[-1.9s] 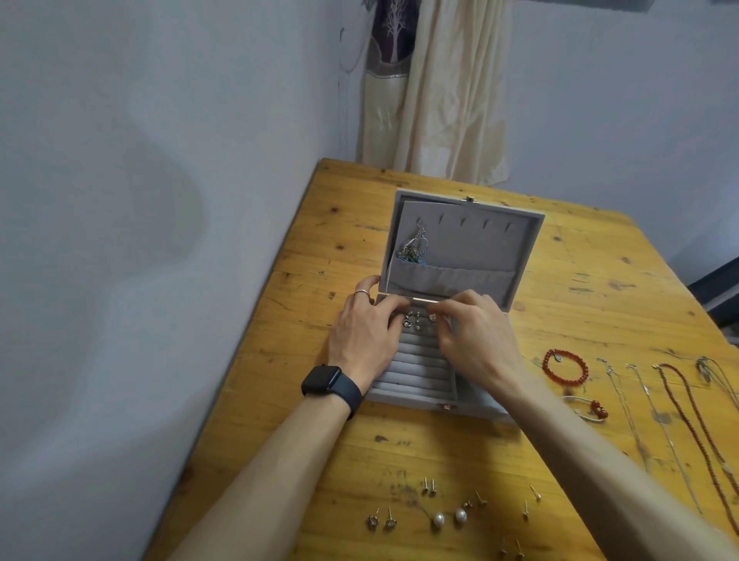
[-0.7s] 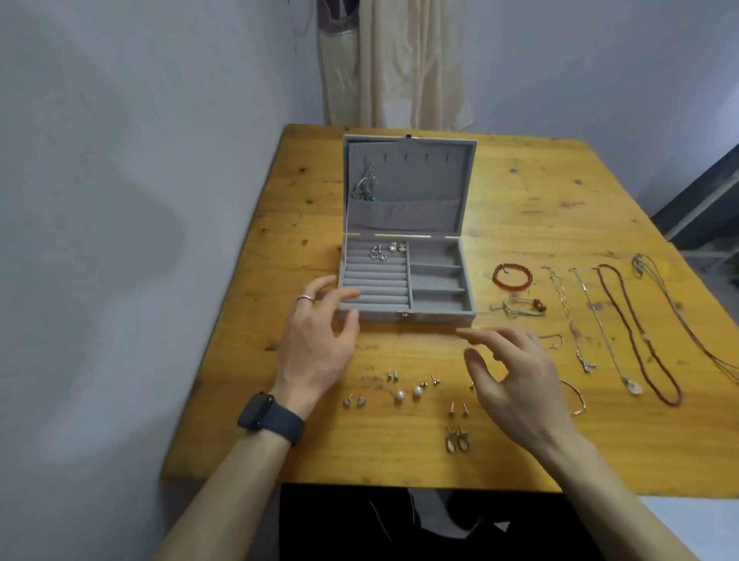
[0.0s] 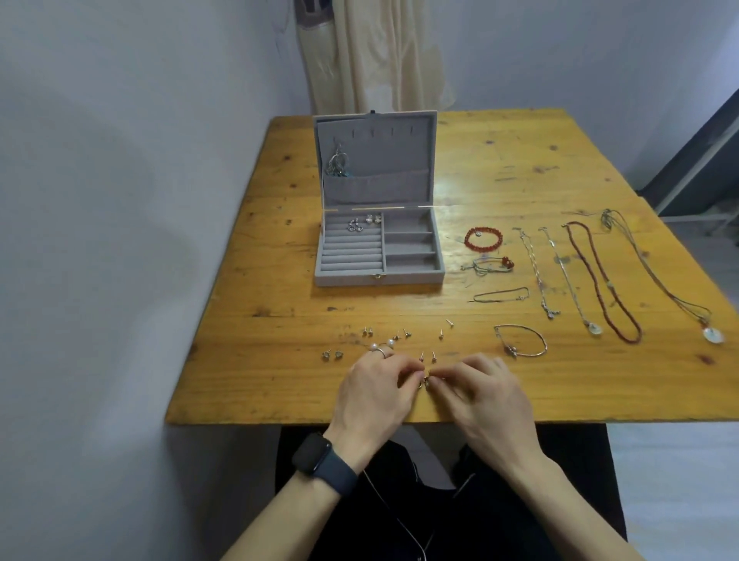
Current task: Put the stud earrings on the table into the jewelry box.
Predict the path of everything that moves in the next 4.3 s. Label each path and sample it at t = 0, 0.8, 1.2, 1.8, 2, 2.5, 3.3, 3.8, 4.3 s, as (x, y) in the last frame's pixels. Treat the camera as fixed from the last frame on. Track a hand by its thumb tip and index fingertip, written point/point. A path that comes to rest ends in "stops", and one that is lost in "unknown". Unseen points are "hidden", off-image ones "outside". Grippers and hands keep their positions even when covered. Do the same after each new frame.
oval drop earring: (423, 382) (340, 243) (326, 234) (318, 228) (314, 228) (311, 232) (335, 224) stops
oval drop earring: (430, 382) (398, 254) (348, 225) (329, 224) (333, 226) (331, 224) hidden hidden (328, 227)
left hand: (423, 365)/(423, 361) (339, 232)/(339, 230) (325, 222)/(327, 223) (311, 223)/(313, 222) (307, 222)/(309, 221) (305, 220)/(308, 219) (331, 219)/(326, 216) (331, 220)/(318, 219) (332, 223)/(318, 219)
right hand: (431, 383)/(432, 376) (403, 249)/(396, 245) (349, 217)/(345, 220) (328, 210)/(330, 216) (331, 211)/(332, 216) (327, 211)/(329, 213) (339, 213)/(340, 215) stops

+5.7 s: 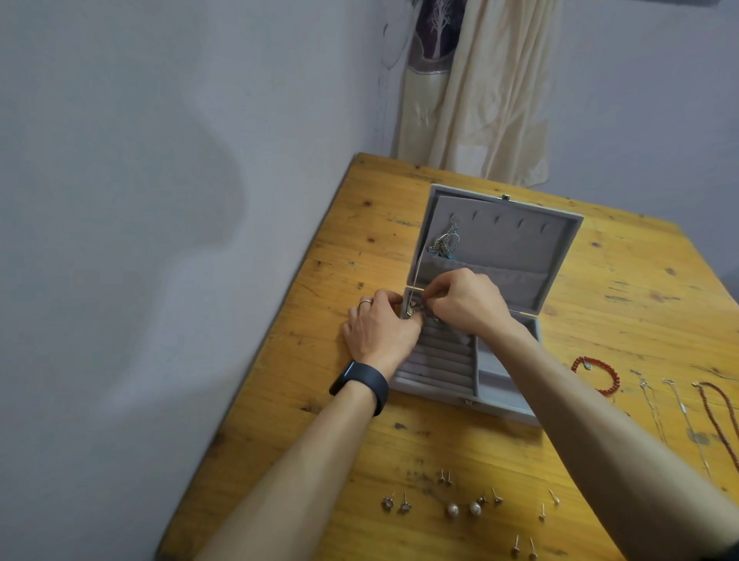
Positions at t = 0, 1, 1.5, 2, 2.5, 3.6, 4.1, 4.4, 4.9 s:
large pearl stud earring: (453, 509) (453, 509) (453, 509) (459, 510) (449, 363) (466, 341) stops
large pearl stud earring: (475, 509) (475, 509) (475, 509) (472, 514) (528, 391) (472, 342) (468, 342) (472, 347) (472, 347)
left hand: (419, 306)/(398, 296) (414, 316)/(399, 300) (430, 461)/(437, 436) (474, 514)/(461, 487) (452, 367)/(452, 357) (469, 334)/(467, 328) (468, 336)/(460, 329) (442, 351)/(445, 345) (390, 508)/(396, 482)
right hand: (430, 301)/(420, 299) (471, 315)/(460, 311) (499, 517)/(497, 493) (476, 531)/(477, 514) (530, 399)/(529, 391) (470, 342)/(474, 330) (473, 339)/(472, 333) (483, 387)/(484, 373) (406, 518)/(409, 493)

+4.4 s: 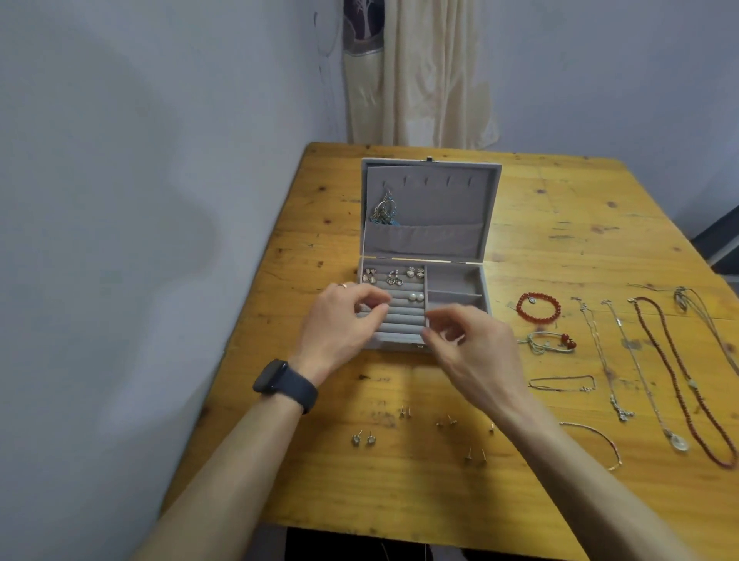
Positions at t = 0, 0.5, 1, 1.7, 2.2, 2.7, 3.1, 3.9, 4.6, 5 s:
blue-green gem stud earring: (356, 440) (355, 440) (347, 411) (385, 292) (393, 296) stops
blue-green gem stud earring: (371, 441) (371, 438) (377, 429) (397, 291) (398, 296) stops
left hand: (387, 305)/(391, 299) (352, 441)/(357, 420) (348, 415)/(347, 410) (385, 289)/(385, 289) (392, 289)/(390, 292) (392, 287)/(390, 289) (390, 285)/(390, 285) (467, 459)/(471, 443) (473, 465)/(469, 458) (463, 454)/(461, 451)
right hand: (424, 328)/(425, 317) (371, 449)/(371, 428) (377, 440)/(375, 437) (399, 285)/(397, 284) (395, 287)/(394, 284) (396, 285)/(398, 285) (400, 286)/(401, 282) (484, 472)/(484, 460) (481, 483)/(485, 465) (488, 470)/(487, 461)

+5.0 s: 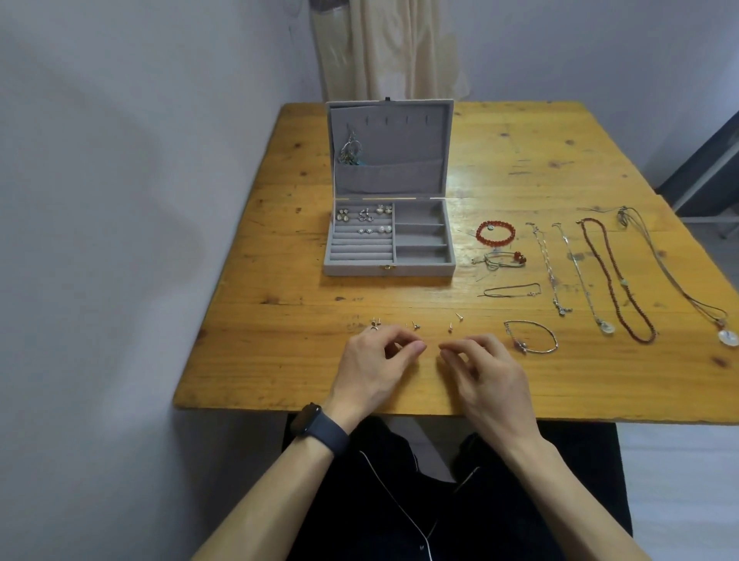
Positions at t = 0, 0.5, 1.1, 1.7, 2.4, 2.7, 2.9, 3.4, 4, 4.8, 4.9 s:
small thin stud earring: (424, 344) (364, 234) (383, 240) stops
small thin stud earring: (441, 348) (414, 248) (388, 240) stops
small dark metal stud earring: (404, 330) (404, 330) (404, 330) (404, 330) (404, 330) (404, 330) (404, 330) (407, 327) (364, 272) (363, 242) (364, 241)
small dark metal stud earring: (416, 327) (416, 327) (416, 327) (416, 327) (416, 327) (416, 327) (416, 327) (415, 326) (409, 283) (368, 242) (368, 241)
left hand: (422, 343)/(421, 343) (364, 233)/(366, 239) (381, 231)/(379, 239) (383, 229)/(380, 233) (368, 240)/(378, 234) (370, 242)/(380, 236) (369, 261)/(377, 251) (407, 325)/(402, 320) (362, 271)/(357, 271) (361, 234)/(357, 238) (363, 233)/(358, 236)
right hand: (444, 357)/(444, 350) (416, 251)/(414, 244) (386, 236)/(386, 239) (390, 233)/(385, 235) (404, 257)/(385, 238) (419, 250)/(402, 231) (451, 291)/(443, 274) (418, 329)/(420, 322) (409, 287)/(410, 284) (366, 232)/(369, 234) (365, 232)/(367, 234)

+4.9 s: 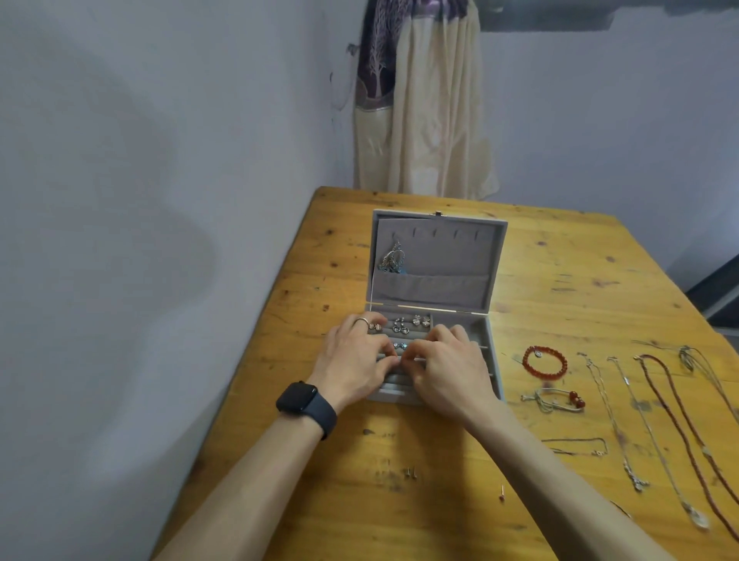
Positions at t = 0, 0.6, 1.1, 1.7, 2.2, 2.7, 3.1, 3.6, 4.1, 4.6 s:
tiny white stud earring: (502, 494) (502, 494) (502, 494) (502, 494) (512, 493) (482, 472) (374, 364) (376, 355) stops
tiny white stud earring: (513, 479) (513, 479) (513, 479) (513, 479) (518, 480) (513, 476) (456, 419) (393, 357) (382, 356) (382, 356)
left hand: (400, 352)/(393, 352) (396, 356)/(391, 355) (389, 367)/(394, 357) (414, 409)/(415, 390) (511, 502)/(503, 490) (482, 473)/(474, 469) (372, 363)/(367, 363) (377, 352)/(373, 356) (376, 350)/(370, 352) (377, 351)/(369, 335)
right hand: (404, 353)/(403, 351) (410, 356)/(412, 352) (410, 377)/(408, 366) (530, 458)/(530, 439) (528, 499)/(528, 482) (519, 484)/(520, 482) (464, 423)/(461, 420) (394, 350)/(392, 350) (378, 348)/(379, 349) (380, 347)/(380, 347)

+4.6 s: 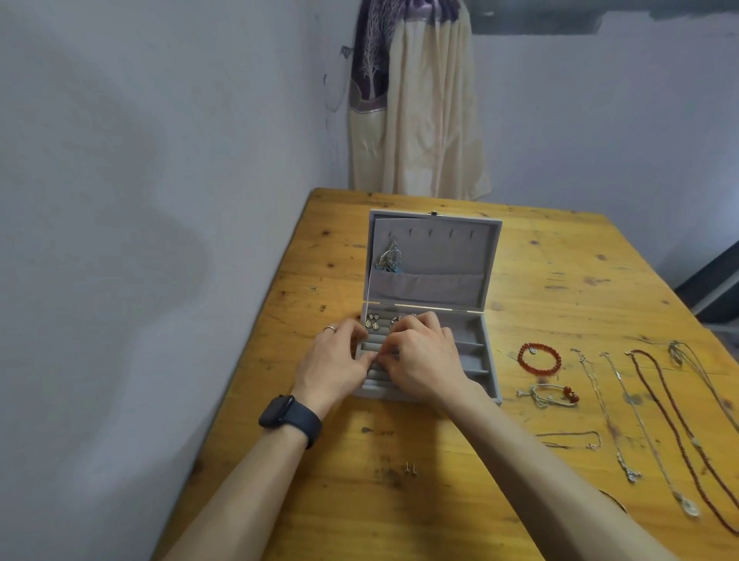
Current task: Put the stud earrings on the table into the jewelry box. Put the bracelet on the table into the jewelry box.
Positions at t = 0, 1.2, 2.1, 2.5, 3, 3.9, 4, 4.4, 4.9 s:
red bead bracelet: (539, 359) (539, 359) (539, 359) (539, 359) (541, 360) (508, 346) (490, 338) (458, 326) (456, 327)
left hand: (375, 350)/(367, 334) (374, 351)/(376, 337) (399, 358)/(402, 335) (528, 384)/(531, 357) (526, 368)/(519, 348) (501, 337)/(497, 337) (477, 334)/(475, 331) (446, 313)/(443, 306) (438, 343)/(434, 339)
right hand: (377, 346)/(378, 346) (381, 347)/(377, 343) (468, 419)/(464, 395) (584, 406)/(583, 386) (554, 352)/(556, 346) (525, 336)/(516, 330) (508, 329)/(501, 325) (477, 315)/(469, 313) (471, 323)/(467, 323)

